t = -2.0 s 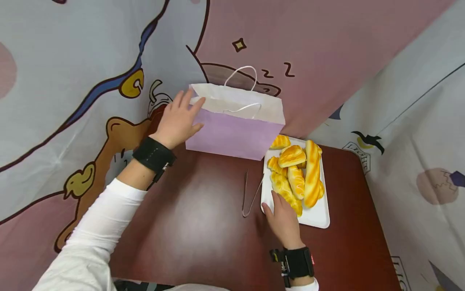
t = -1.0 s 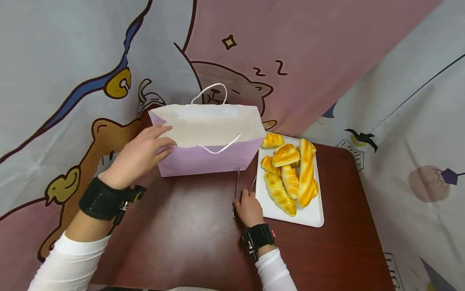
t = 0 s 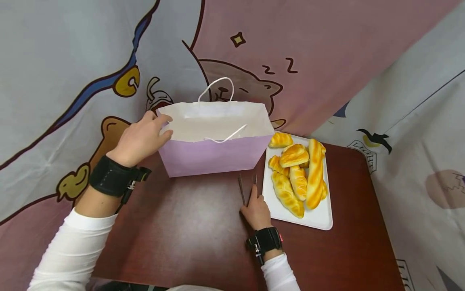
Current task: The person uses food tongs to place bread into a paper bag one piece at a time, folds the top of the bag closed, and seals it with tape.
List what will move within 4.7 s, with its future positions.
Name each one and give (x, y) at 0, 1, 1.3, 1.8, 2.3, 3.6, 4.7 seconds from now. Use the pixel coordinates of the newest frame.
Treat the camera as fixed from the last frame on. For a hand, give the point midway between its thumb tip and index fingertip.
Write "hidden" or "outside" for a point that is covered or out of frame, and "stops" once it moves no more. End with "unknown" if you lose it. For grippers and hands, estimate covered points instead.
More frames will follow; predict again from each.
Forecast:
metal food tongs: (248, 190) (249, 190) (250, 190) (252, 190) (257, 191) (335, 198) (305, 168)
left hand: (167, 126) (159, 133) (163, 138) (165, 139) (166, 139) (172, 131) (171, 130)
right hand: (248, 197) (253, 195) (257, 194) (257, 197) (261, 198) (340, 214) (308, 179)

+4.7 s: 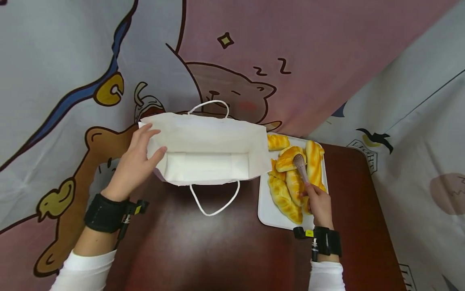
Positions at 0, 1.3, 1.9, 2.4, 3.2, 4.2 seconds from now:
metal food tongs: (303, 174) (307, 170) (320, 145) (281, 129) (255, 147) (259, 143)
triangular bread: (289, 158) (294, 156) (303, 122) (263, 112) (238, 143) (228, 157)
left hand: (157, 141) (155, 135) (158, 137) (161, 141) (165, 145) (167, 143)
right hand: (307, 185) (312, 183) (325, 165) (290, 148) (263, 157) (268, 153)

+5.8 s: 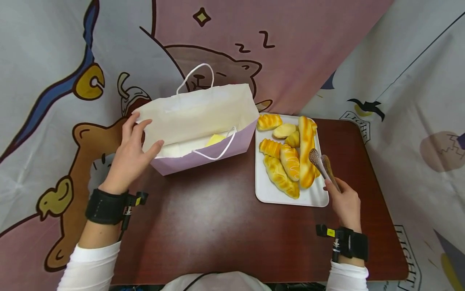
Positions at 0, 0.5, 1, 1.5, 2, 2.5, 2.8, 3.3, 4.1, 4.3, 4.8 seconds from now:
metal food tongs: (325, 170) (319, 168) (315, 166) (315, 167) (320, 164) (330, 156) (336, 148) (333, 131) (267, 114) (254, 113) (229, 107)
long twisted bread: (307, 152) (307, 152) (307, 152) (308, 152) (311, 149) (319, 141) (323, 128) (303, 96) (226, 101) (215, 106) (202, 110)
right hand: (333, 180) (327, 177) (323, 175) (325, 176) (328, 171) (338, 165) (345, 159) (345, 138) (284, 121) (267, 118) (245, 110)

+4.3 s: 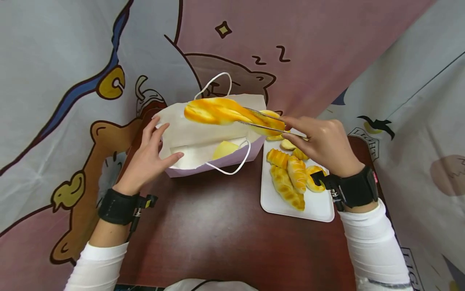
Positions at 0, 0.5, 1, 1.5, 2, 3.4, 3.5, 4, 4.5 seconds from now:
metal food tongs: (270, 124) (246, 117) (237, 128) (238, 130) (241, 118) (309, 148) (311, 154) (308, 174) (312, 189)
long twisted bread: (232, 115) (219, 117) (216, 131) (217, 136) (216, 145) stops
right hand: (283, 129) (261, 120) (242, 128) (244, 129) (252, 120) (322, 161) (324, 166) (317, 185) (322, 201)

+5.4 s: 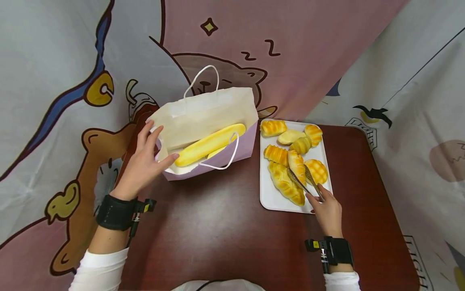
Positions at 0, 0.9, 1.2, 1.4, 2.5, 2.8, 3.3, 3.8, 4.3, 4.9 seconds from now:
metal food tongs: (305, 184) (304, 188) (306, 188) (307, 187) (278, 131) (254, 123) (235, 124) (230, 126) (231, 126) (268, 127)
oval roll with white stripes: (296, 167) (297, 170) (299, 170) (300, 170) (257, 115) (230, 112) (214, 120) (206, 158) stops
right hand: (314, 191) (313, 194) (315, 195) (316, 194) (289, 141) (268, 130) (245, 129) (240, 130) (242, 130) (282, 134)

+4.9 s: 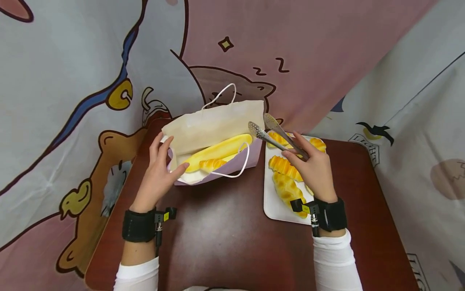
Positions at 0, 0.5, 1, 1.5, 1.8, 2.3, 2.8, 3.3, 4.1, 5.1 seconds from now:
metal food tongs: (276, 137) (313, 164) (327, 187) (326, 201) (326, 204) (324, 204) (323, 198) (323, 197) (330, 188) (312, 147)
round crosshatched bun: (320, 183) (320, 183) (320, 183) (320, 183) (320, 183) (320, 183) (323, 179) (322, 180) (328, 171) (305, 127)
right hand: (289, 143) (325, 172) (340, 198) (340, 215) (338, 219) (332, 214) (330, 207) (332, 206) (339, 200) (327, 162)

